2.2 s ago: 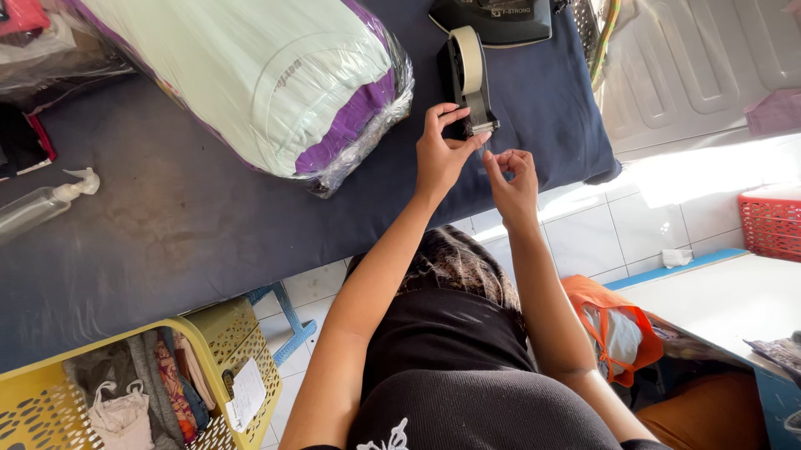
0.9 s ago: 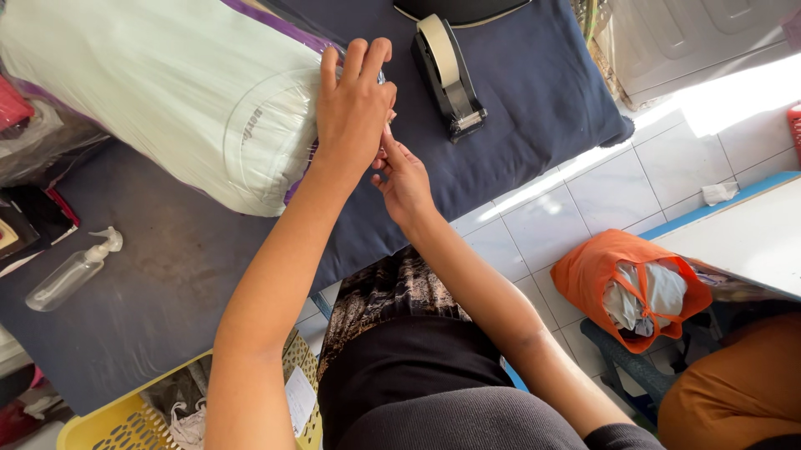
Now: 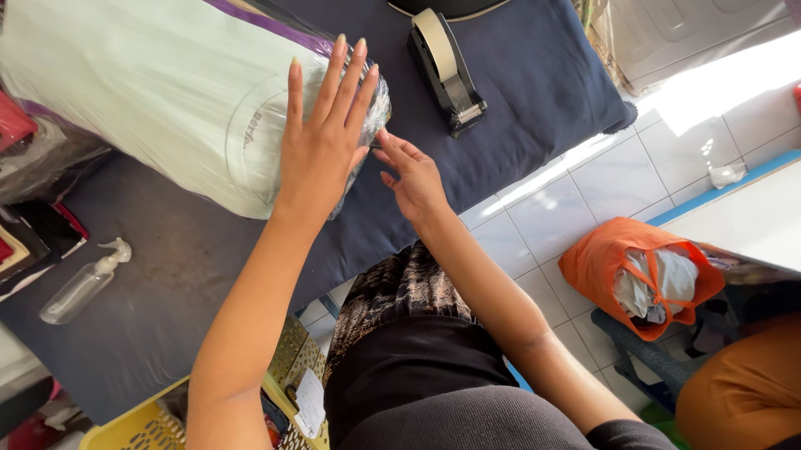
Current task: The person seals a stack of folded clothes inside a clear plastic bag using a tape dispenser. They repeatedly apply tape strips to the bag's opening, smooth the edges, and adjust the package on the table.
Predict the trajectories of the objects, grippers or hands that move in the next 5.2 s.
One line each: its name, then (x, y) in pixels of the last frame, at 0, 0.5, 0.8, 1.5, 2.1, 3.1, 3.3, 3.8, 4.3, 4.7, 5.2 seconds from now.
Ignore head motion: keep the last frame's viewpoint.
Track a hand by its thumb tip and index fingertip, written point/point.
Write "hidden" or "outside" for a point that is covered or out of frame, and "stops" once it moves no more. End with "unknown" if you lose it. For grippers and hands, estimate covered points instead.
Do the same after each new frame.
clear tape strip: (374, 138) (377, 142) (367, 149) (359, 160) hidden hidden hidden hidden hidden hidden hidden
clear tape strip: hidden hidden hidden hidden hidden hidden hidden (453, 110) (472, 152) (458, 163) (392, 226)
left hand: (361, 150)/(370, 70) (360, 143)/(370, 66) (359, 148)/(376, 87) (342, 155)/(375, 95) (372, 163)/(381, 98) (402, 211)/(415, 166) (455, 178)/(421, 137) (449, 141)/(441, 121) (467, 135)/(442, 119) (457, 158)/(433, 126) (373, 232)/(375, 219)
right hand: (386, 136)/(380, 140) (388, 145)/(386, 155) (374, 152)/(372, 163) (367, 163)/(363, 172) (348, 167)/(347, 176) (471, 102)/(480, 93) (467, 103)/(479, 108) (462, 114)/(478, 127) (478, 166)/(493, 180) (461, 172)/(477, 180) (405, 234)/(399, 221)

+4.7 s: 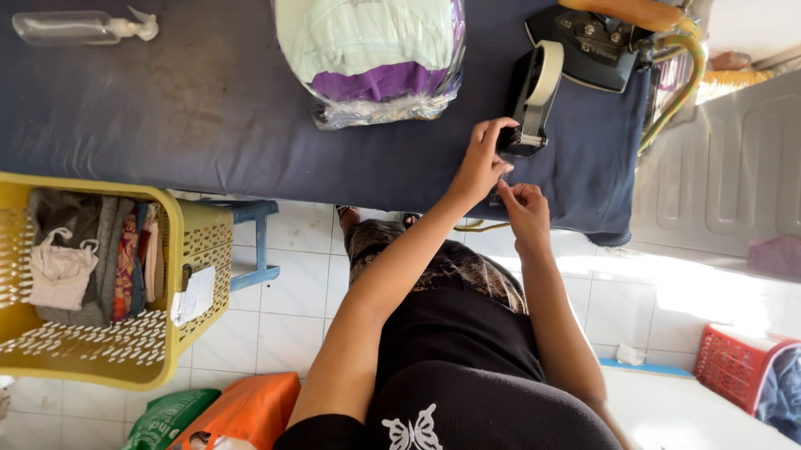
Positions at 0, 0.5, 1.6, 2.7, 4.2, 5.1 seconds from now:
clear tape strip: (506, 172) (433, 176) (381, 120) (377, 116) hidden hidden
left hand: (509, 167)/(513, 129) (411, 172)/(415, 165) (384, 127)/(390, 121) (382, 123)/(369, 107) (344, 122)/(312, 116) (550, 158)/(539, 116)
right hand: (501, 182)/(505, 198) (446, 185)/(449, 172) (378, 114)/(378, 115) (381, 116)/(380, 113) (451, 77)/(460, 77) (573, 137)/(571, 160)

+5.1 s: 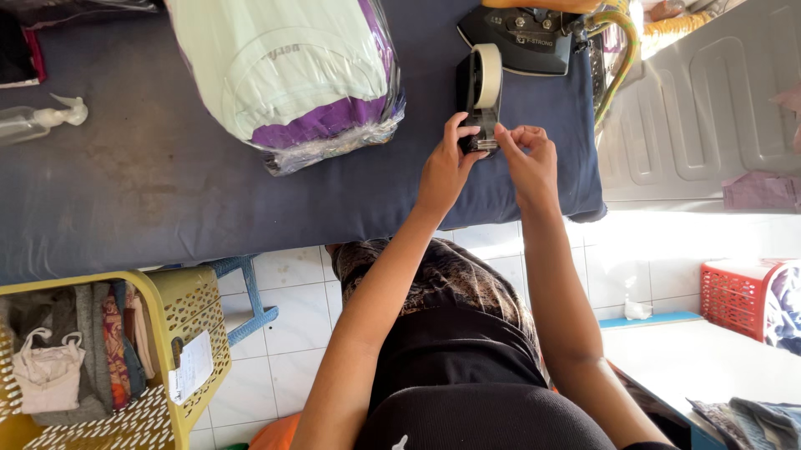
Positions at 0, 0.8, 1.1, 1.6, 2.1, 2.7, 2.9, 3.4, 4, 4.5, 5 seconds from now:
clear tape strip: (491, 122) (496, 183) (491, 194) (484, 217) (477, 226) (413, 238) (376, 225) (343, 164) (348, 137) (347, 133) (342, 126)
left hand: (483, 153)/(462, 116) (472, 138)/(459, 125) (490, 151)/(457, 126) (482, 159)/(454, 129) (482, 166)/(468, 130) (359, 197)/(357, 178) (303, 207)/(301, 195) (269, 172)/(267, 164) (279, 147)/(276, 146) (277, 147)/(272, 146) (272, 138)/(270, 140)
right hand: (498, 130)/(503, 151) (502, 221)/(503, 234) (497, 248)/(499, 260) (492, 290)/(494, 300) (479, 290)/(480, 299) (463, 280)/(473, 270) (441, 245)/(453, 225) (414, 161)/(419, 140) (419, 130)/(424, 128) (419, 125)/(424, 121) (403, 90)/(411, 87)

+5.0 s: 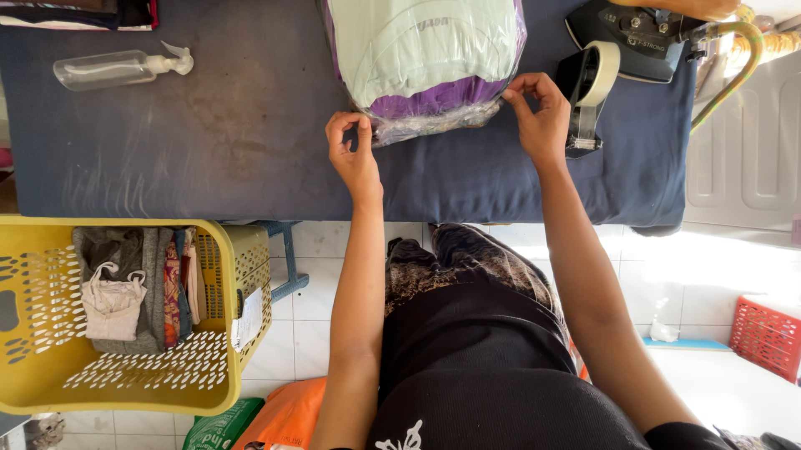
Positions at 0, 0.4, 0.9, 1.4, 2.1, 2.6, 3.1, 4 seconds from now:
clear tape strip: hidden hidden hidden hidden (588, 126) (579, 205) (577, 227) (507, 207)
left hand: (367, 120)/(364, 122) (355, 117)/(324, 90) (350, 113)/(336, 88) (339, 153)/(330, 131) (573, 166)/(564, 127) (555, 162)/(555, 140) (589, 173)/(562, 143) (454, 167)/(455, 160)
right hand: (504, 90)/(512, 87) (508, 88)/(510, 84) (505, 88)/(503, 68) (636, 149)/(656, 128) (597, 126)/(599, 143) (578, 255)/(576, 265) (570, 291)/(564, 302) (554, 248)/(564, 239)

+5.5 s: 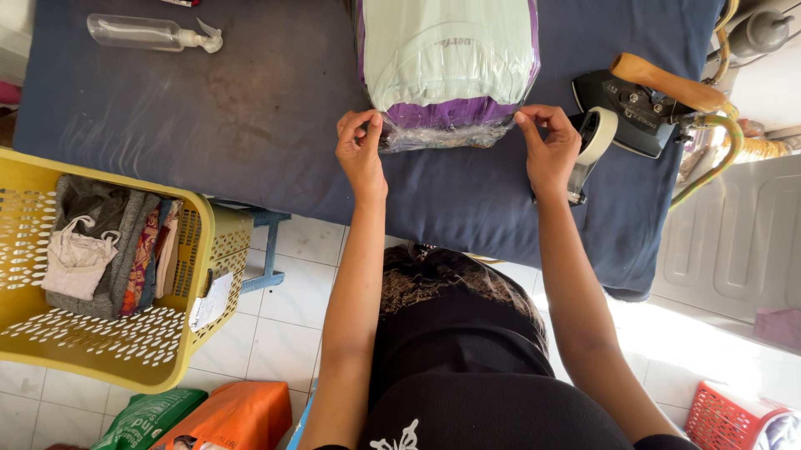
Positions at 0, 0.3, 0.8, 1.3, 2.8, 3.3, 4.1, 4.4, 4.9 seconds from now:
plastic-wrapped stack of folded clothes: (447, 56) (447, 56) (447, 56) (443, 49) (467, 76) stops
clear tape strip: hidden hidden hidden hidden hidden (598, 177) (573, 249) (566, 251) (540, 246)
left hand: (380, 119)/(377, 116) (380, 117)/(376, 115) (360, 112)/(338, 88) (388, 84)/(341, 53) (575, 205)/(584, 179) (578, 197)/(587, 183) (591, 212)/(583, 181) (585, 214)/(585, 186) (530, 199)/(531, 184)
right hand: (517, 116)/(523, 113) (512, 113)/(527, 107) (561, 105)/(561, 91) (423, 123)/(527, 68) (615, 215)/(618, 205) (608, 174)/(600, 189) (560, 294)/(555, 302) (552, 293)/(547, 302) (544, 290)/(553, 286)

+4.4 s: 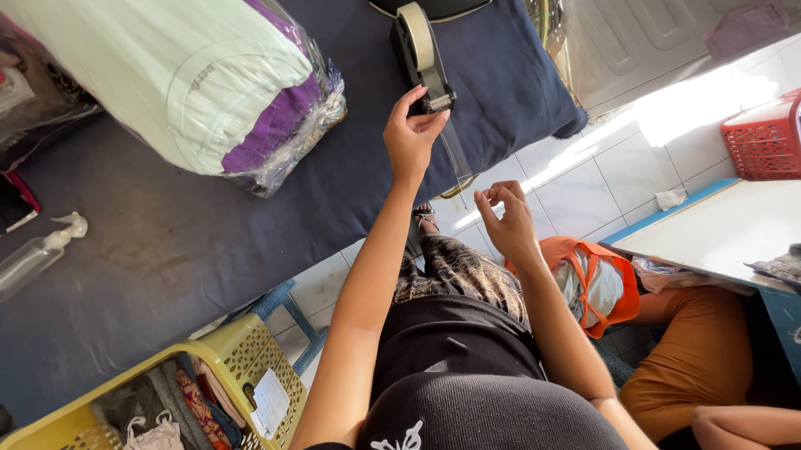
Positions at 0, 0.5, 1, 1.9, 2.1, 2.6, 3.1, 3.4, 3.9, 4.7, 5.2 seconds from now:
plastic-wrapped stack of folded clothes: (194, 72) (194, 72) (194, 72) (194, 72) (194, 72) (194, 72) (142, 98) (86, 73) (11, 14) outside outside
clear tape strip: (458, 153) (431, 169) (326, 176) (301, 154) (298, 153) hidden hidden hidden hidden hidden hidden
left hand: (445, 111)/(426, 89) (388, 141)/(382, 127) (289, 207)/(282, 197) (264, 193)/(264, 194) (260, 183)/(258, 186) (225, 205)/(200, 192) (221, 184)/(203, 169) (250, 187)/(234, 167) (248, 167)/(254, 147) (147, 184)/(146, 166) (142, 131)/(147, 115)
right hand: (476, 195)/(483, 203) (464, 201)/(471, 190) (368, 152)/(369, 143) (339, 116)/(344, 115) (331, 111)/(339, 110) (367, 76)/(363, 69) (318, 60)/(328, 24) (300, 64)/(323, 22) outside (316, 23)/outside outside

